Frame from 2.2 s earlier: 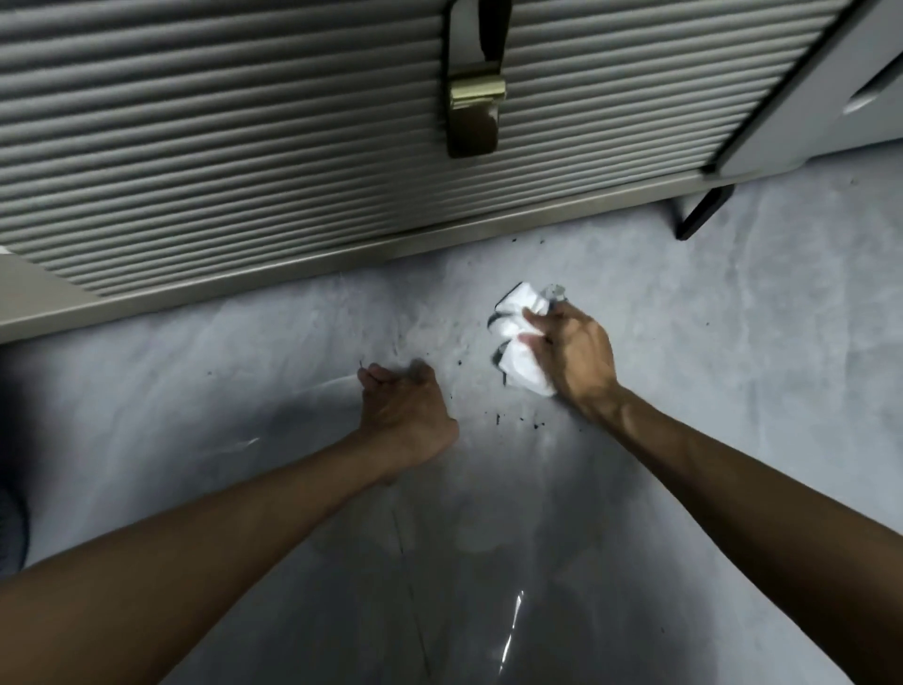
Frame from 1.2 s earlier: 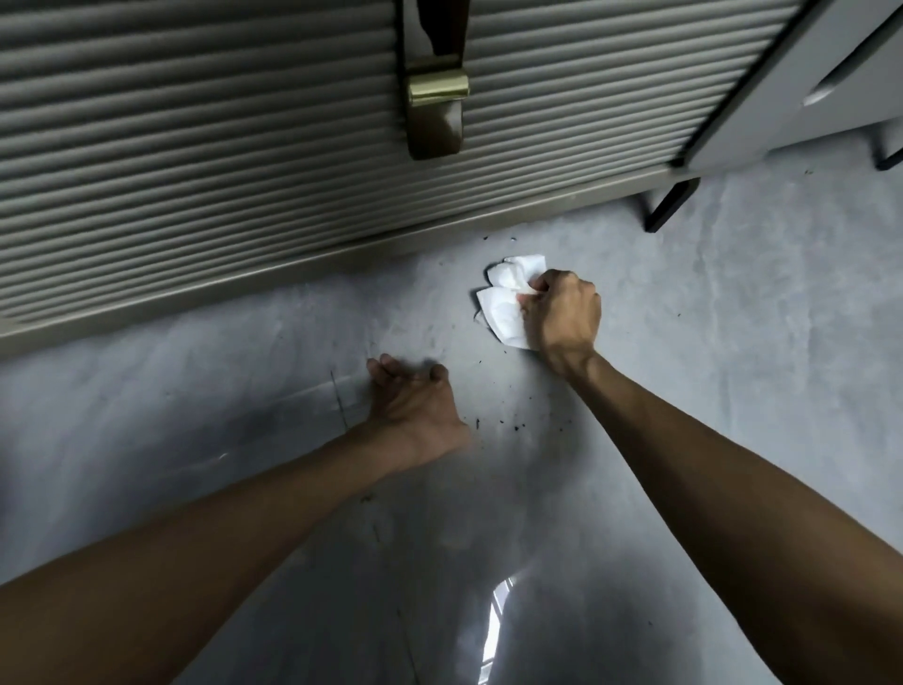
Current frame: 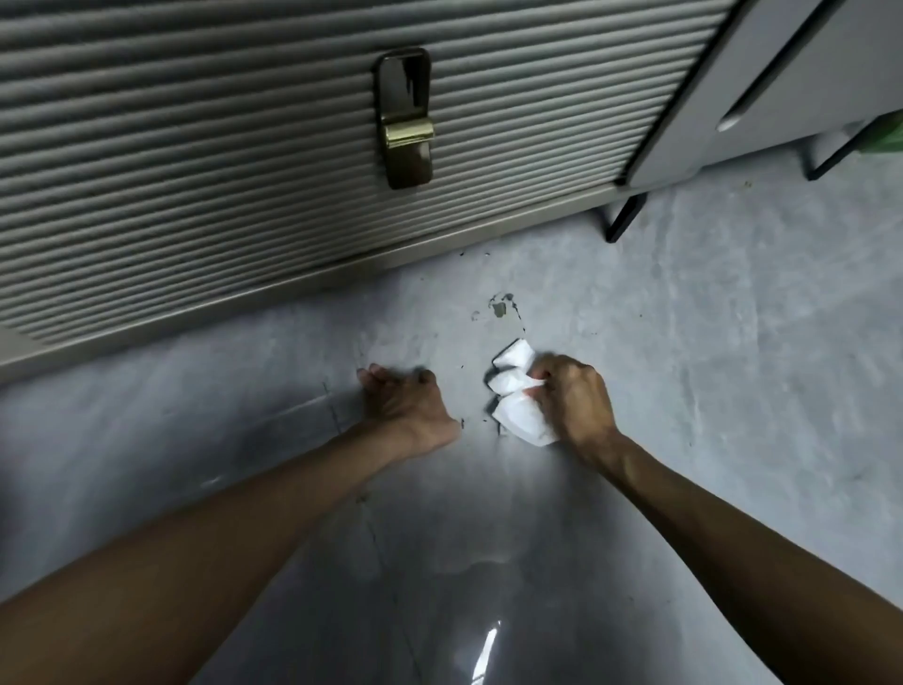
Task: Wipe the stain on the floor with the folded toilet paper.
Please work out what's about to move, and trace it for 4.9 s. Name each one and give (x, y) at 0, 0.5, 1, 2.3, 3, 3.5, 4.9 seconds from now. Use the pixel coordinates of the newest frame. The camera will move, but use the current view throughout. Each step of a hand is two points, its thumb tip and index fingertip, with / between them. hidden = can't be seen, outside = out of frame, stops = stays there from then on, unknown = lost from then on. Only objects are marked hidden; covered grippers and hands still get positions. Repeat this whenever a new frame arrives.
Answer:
white folded toilet paper: (519, 393) (510, 335) (492, 344) (499, 341) (497, 340) (493, 329) (522, 390)
right hand: (540, 386)/(532, 385) (526, 326)/(527, 312) (504, 330)/(507, 324) (520, 340)/(516, 332) (511, 315)/(511, 308) (510, 300)/(511, 302) (536, 371)/(527, 364)

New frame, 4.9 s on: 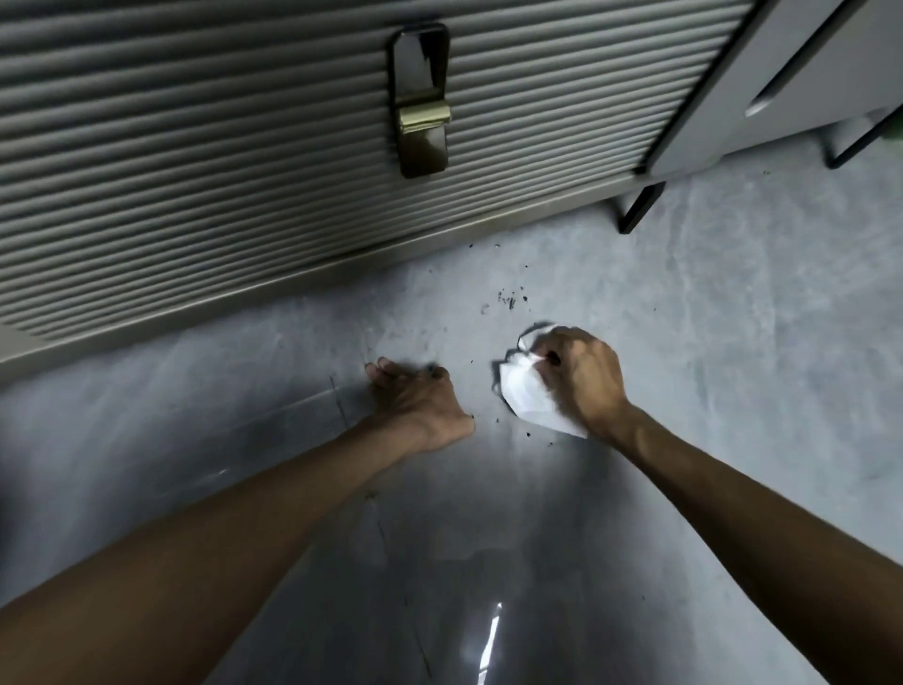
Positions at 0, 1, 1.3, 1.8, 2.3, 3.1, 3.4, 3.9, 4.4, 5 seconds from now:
white folded toilet paper: (532, 386) (504, 303) (504, 309) (499, 325) (535, 302) (532, 365) (525, 327) (510, 310) (522, 338) (515, 307)
right hand: (546, 366)/(538, 360) (523, 283)/(517, 282) (522, 286)/(520, 285) (523, 310)/(513, 304) (563, 291)/(554, 279) (545, 343)/(529, 332) (544, 298)/(534, 290) (536, 291)/(531, 291) (541, 309)/(534, 304) (534, 289)/(526, 274)

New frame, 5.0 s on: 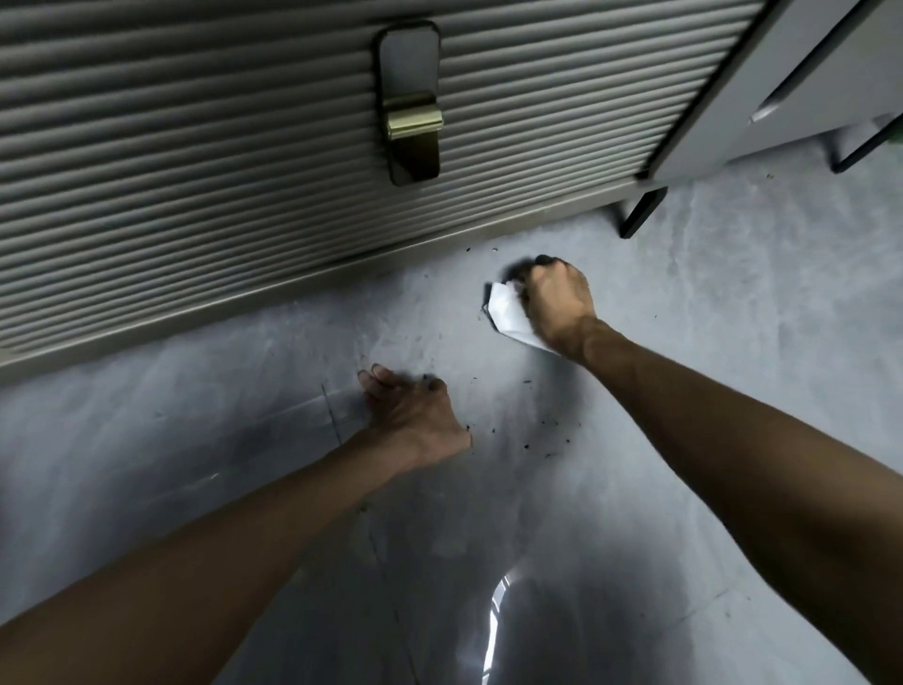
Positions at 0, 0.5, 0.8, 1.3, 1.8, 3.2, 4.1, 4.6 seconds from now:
white folded toilet paper: (512, 314) (555, 277) (471, 345) (531, 329) (519, 325) (516, 364) (468, 346) (494, 390)
left hand: (462, 430)/(426, 371) (463, 430)/(427, 370) (462, 427)/(427, 380) (445, 433)/(422, 377) (450, 433)/(425, 367) (448, 431)/(430, 394) (444, 434)/(424, 384) (443, 441)/(425, 396)
right hand: (532, 296)/(525, 280) (569, 268)/(566, 265) (489, 338)/(470, 335) (540, 310)/(537, 312) (534, 307)/(536, 310) (533, 350)/(528, 343) (484, 321)/(473, 312) (509, 360)/(503, 357)

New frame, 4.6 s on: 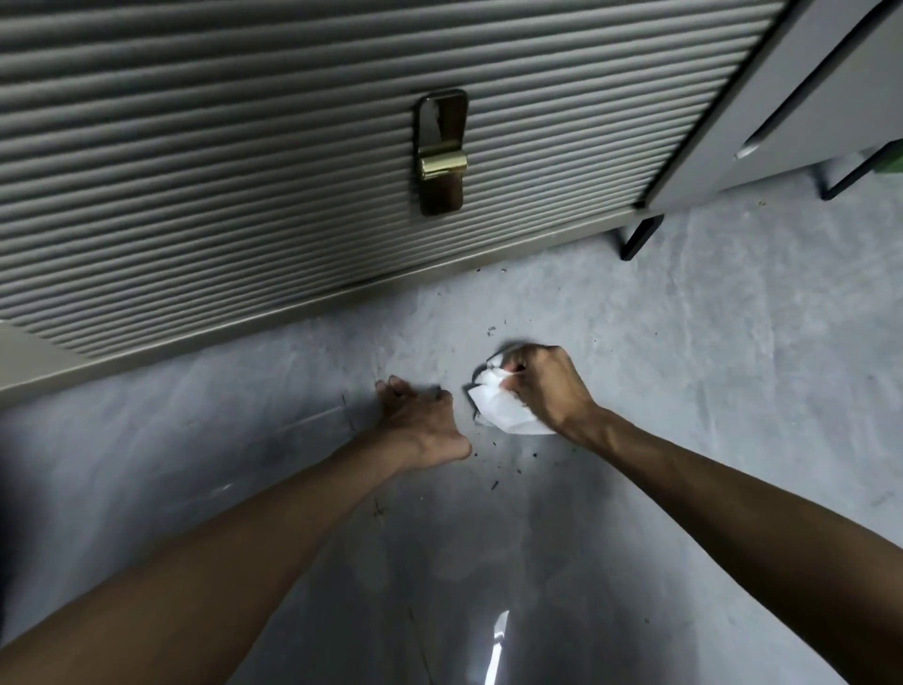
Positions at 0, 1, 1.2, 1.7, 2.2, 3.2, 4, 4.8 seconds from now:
white folded toilet paper: (502, 400) (490, 334) (486, 355) (485, 343) (486, 361) (485, 344) (502, 355) (481, 369)
left hand: (455, 446)/(437, 405) (458, 445)/(437, 386) stops
right hand: (517, 372)/(511, 369) (503, 315)/(504, 315) (497, 329)/(492, 322) (500, 323)/(498, 326) (503, 338)/(498, 334) (504, 331)/(505, 331) (512, 331)/(499, 324) (493, 344)/(485, 333)

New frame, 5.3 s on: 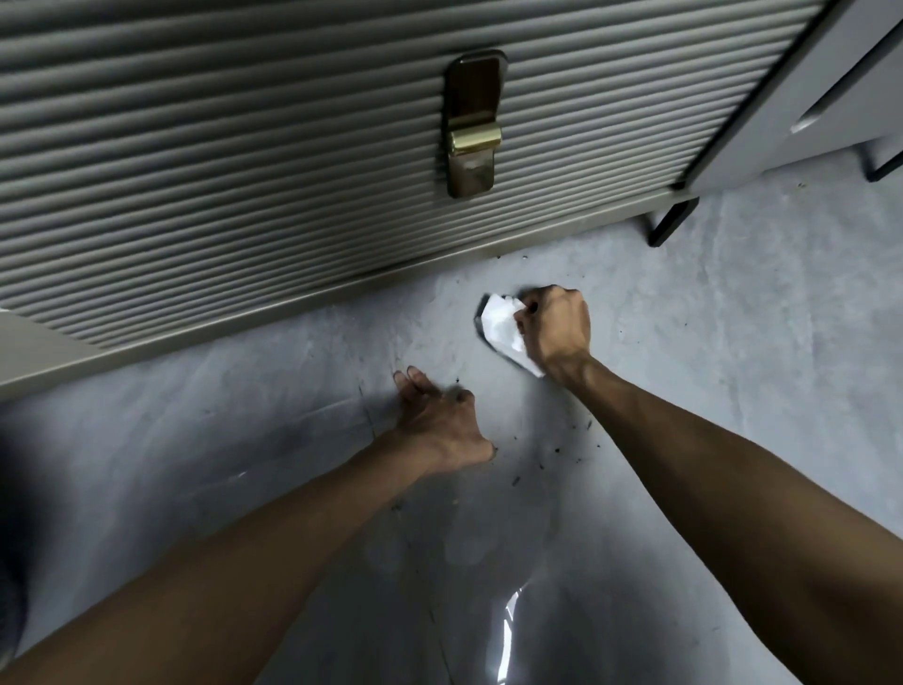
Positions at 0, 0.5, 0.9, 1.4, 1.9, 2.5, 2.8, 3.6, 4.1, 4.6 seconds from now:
white folded toilet paper: (505, 331) (534, 420) (547, 412) (547, 412) (547, 412) (547, 412) (544, 412) (493, 383) (623, 304) (422, 461)
left hand: (485, 444)/(457, 384) (478, 441)/(454, 395) (483, 439)/(454, 392) (482, 441)/(457, 384) (481, 443)/(457, 383) (480, 443)/(457, 382) (482, 444)/(457, 382) (478, 443)/(457, 382) (445, 424)/(435, 406) (352, 418)/(339, 407)
right hand: (527, 314)/(520, 317) (528, 401)/(522, 397) (513, 323)/(522, 324) (513, 322)/(516, 323) (521, 316)/(523, 319) (531, 315)/(528, 316) (566, 367)/(551, 369) (493, 372)/(481, 356) (616, 302)/(625, 288) (429, 475)/(405, 474)

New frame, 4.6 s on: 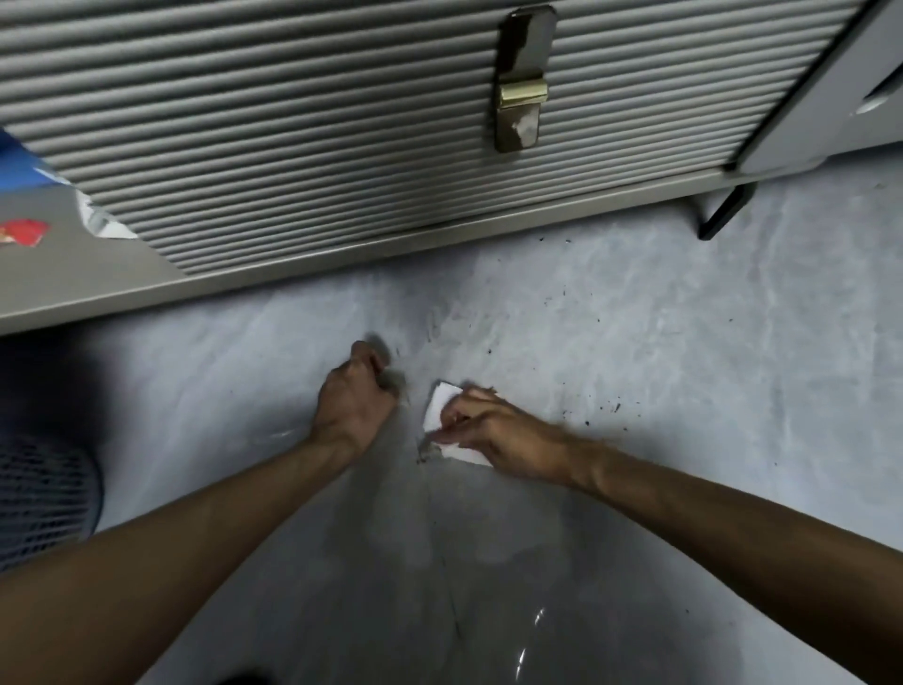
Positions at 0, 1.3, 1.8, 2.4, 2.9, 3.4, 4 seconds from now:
white folded toilet paper: (449, 424) (435, 457) (499, 313) (432, 330) (685, 383) (511, 405) (512, 436)
left hand: (387, 372)/(377, 361) (369, 405)/(366, 384) (419, 421)/(408, 367) (387, 373)/(388, 369) (457, 407)/(461, 395) (433, 401)/(442, 389) (434, 410)/(443, 395)
right hand: (455, 436)/(432, 432) (437, 445)/(429, 446) (487, 311)/(492, 326) (450, 338)/(422, 343) (677, 393)/(663, 377) (513, 405)/(501, 392) (508, 477)/(497, 397)

